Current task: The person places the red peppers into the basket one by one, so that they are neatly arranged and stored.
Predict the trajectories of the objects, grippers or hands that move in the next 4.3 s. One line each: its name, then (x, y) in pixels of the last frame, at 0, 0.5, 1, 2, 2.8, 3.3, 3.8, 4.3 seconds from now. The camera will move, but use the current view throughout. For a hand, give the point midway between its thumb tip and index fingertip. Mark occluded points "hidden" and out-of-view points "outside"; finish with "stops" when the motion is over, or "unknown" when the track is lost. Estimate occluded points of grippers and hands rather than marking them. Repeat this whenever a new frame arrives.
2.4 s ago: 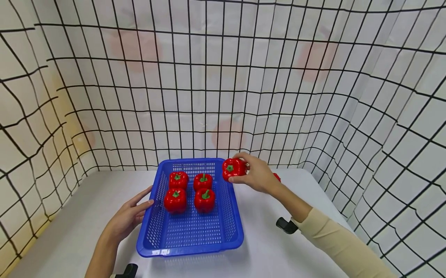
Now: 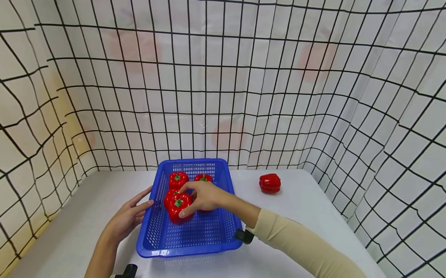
red bell pepper: (181, 208) (175, 218) (173, 223) stops
right hand: (184, 204) (178, 213) (176, 218) (176, 219) (183, 207) (199, 195) (221, 181) (240, 169)

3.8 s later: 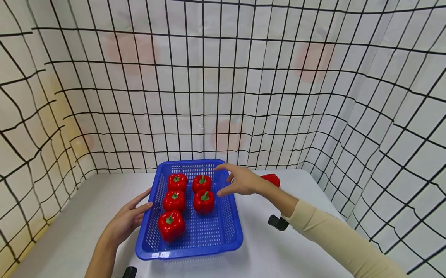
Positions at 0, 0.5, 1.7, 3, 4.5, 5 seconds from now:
red bell pepper: (270, 181) (270, 181) (270, 181) (270, 181) (262, 183) (260, 185)
right hand: (219, 182) (239, 170) (275, 161) (282, 173) (270, 176) (266, 179)

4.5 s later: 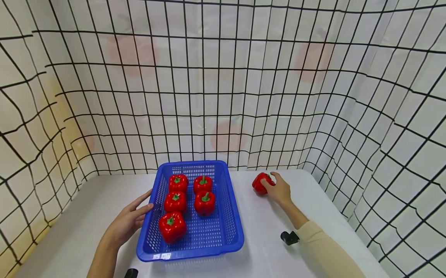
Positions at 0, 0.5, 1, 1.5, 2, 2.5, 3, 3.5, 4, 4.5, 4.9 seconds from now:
red bell pepper: (263, 184) (261, 185) (259, 186) (260, 186) (257, 181) (248, 174) (235, 172) (221, 184) (213, 201) (210, 211) (209, 216)
right hand: (271, 176) (267, 179) (262, 182) (262, 182) (259, 176) (249, 169) (235, 169) (221, 182) (215, 199) (211, 208) (210, 214)

